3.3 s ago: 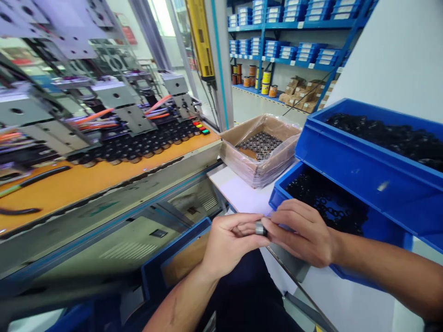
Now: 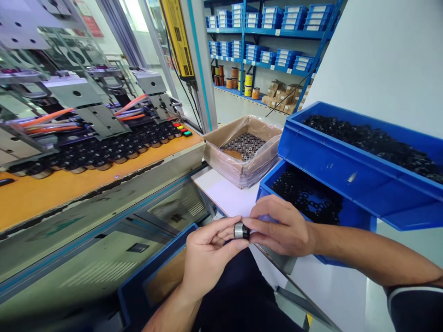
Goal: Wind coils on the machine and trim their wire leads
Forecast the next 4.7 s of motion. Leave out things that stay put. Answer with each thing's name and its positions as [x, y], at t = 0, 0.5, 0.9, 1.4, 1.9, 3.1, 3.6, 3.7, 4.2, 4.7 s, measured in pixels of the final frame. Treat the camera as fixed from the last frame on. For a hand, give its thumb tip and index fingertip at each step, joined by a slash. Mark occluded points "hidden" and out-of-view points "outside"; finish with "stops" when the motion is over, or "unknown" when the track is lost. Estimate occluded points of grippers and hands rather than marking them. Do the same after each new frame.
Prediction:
silver metal stator core: [239, 231] [243, 234] [243, 236] [243, 230] [245, 230] [42, 179] hidden hidden hidden hidden
left hand: [251, 241]/[243, 218] [254, 244]/[242, 223] [245, 238]/[243, 230] [245, 235]/[243, 210] [244, 234]/[247, 222] [63, 171]/[58, 170] [237, 149]/[233, 144] [240, 154]/[238, 149] [240, 157]/[237, 153] [246, 148]/[242, 146]
right hand: [251, 239]/[244, 226] [252, 241]/[245, 227] [253, 235]/[246, 231] [249, 233]/[247, 226] [253, 233]/[245, 227] [284, 201]/[282, 209] [290, 204]/[288, 209] [291, 203]/[289, 208] [290, 202]/[288, 209] [286, 194]/[284, 198]

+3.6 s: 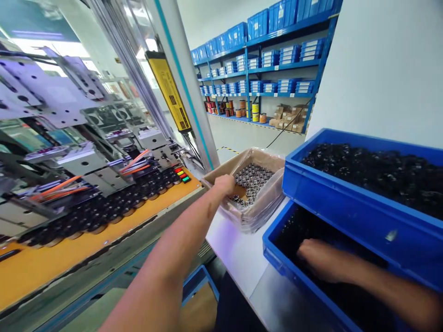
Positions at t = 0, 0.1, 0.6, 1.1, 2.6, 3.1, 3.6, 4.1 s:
left hand: [239, 188]/[236, 182] [243, 192]/[241, 187] [244, 195]/[241, 190] [245, 195]/[242, 190] outside outside outside outside
right hand: [308, 263]/[307, 271] [311, 261]/[309, 268] [309, 258]/[307, 268] [301, 248]/[299, 254] outside outside outside outside

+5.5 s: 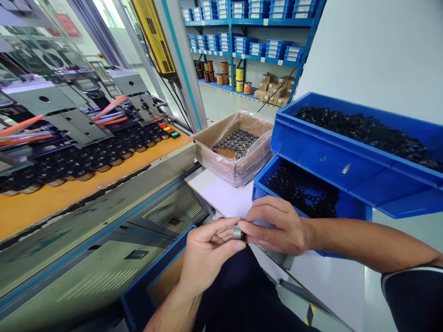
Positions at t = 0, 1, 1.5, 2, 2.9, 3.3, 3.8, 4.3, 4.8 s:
silver metal stator core: [237, 232] [199, 262] [214, 234] [203, 226] [231, 232] [233, 233] [239, 233] [240, 238] [239, 230]
black plastic insulator cap: hidden hidden hidden [309, 119] [237, 231] [240, 234] [246, 233] [240, 233] [240, 224]
left hand: [246, 242]/[240, 218] [215, 268]/[198, 257] [236, 247]/[221, 219] [214, 235]/[206, 215] [243, 241]/[234, 219] [244, 244]/[238, 220] [250, 243]/[241, 224] [245, 241]/[242, 230] [232, 231]/[237, 212]

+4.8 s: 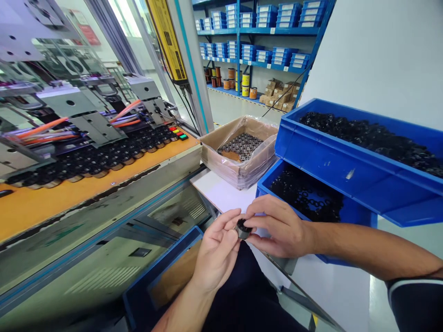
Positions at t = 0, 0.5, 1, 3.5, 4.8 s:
silver metal stator core: [243, 230] [247, 232] [160, 205] hidden hidden
left hand: [236, 229]/[241, 212] [244, 237]/[246, 224] [167, 205]/[160, 199] unknown
right hand: [249, 233]/[247, 228] [253, 239]/[246, 230] [250, 239]/[244, 220] outside unknown

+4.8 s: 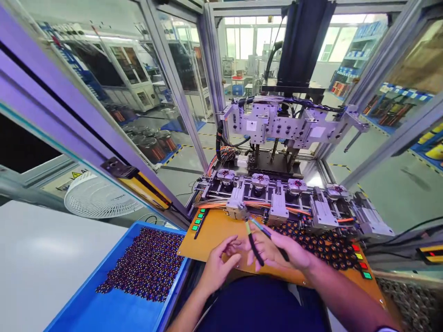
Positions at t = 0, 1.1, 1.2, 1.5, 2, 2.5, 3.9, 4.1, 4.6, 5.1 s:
black-handled wire cutters: [259, 238] [225, 162] [226, 162] [226, 163] [227, 164] [222, 150] [271, 169] [272, 165] [319, 171] [318, 176]
left hand: [238, 253]/[238, 237] [235, 242]/[234, 246] [235, 242]/[235, 246] [235, 241]/[235, 245] [235, 242]/[234, 246] [235, 240]/[232, 246] [235, 243]/[233, 246] stops
right hand: [271, 238]/[247, 235] [218, 167]/[222, 169] [220, 167]/[223, 169] [220, 168]/[223, 170] [220, 168]/[223, 170] [218, 158]/[220, 160] [258, 174]/[265, 176] [261, 170]/[267, 173] [302, 176]/[311, 178] [303, 179]/[312, 182]

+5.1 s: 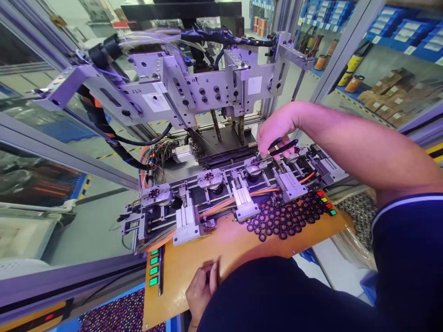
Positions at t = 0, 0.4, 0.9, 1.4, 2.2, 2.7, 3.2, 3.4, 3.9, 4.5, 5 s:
black-handled wire cutters: [277, 149] [280, 144] [322, 134] [324, 134] [240, 273] [235, 269] [232, 268] [231, 282] stops
copper-wound stator: [154, 193] [154, 193] [154, 193] [154, 193] [154, 193] [154, 193] [154, 193] [154, 193] [152, 194] [148, 195] [164, 294]
copper-wound stator: [209, 176] [209, 176] [209, 176] [209, 176] [209, 176] [209, 176] [209, 176] [209, 176] [207, 176] [204, 176] [228, 268]
left hand: [214, 266]/[214, 267] [214, 266]/[215, 267] [214, 266]/[214, 266] [216, 265]/[215, 267] [219, 267]/[217, 262] [229, 272]/[231, 260] [228, 265]/[228, 260] [168, 262]/[165, 252] [156, 200]/[156, 196] [151, 193]/[150, 196] [174, 303]/[147, 327]
right hand: [260, 160]/[271, 159] [269, 155]/[266, 157] [314, 128]/[337, 135] [307, 146]/[315, 145] [244, 258]/[235, 254] [242, 262]/[242, 253] [240, 246]/[242, 241] [229, 196]/[225, 187] unknown

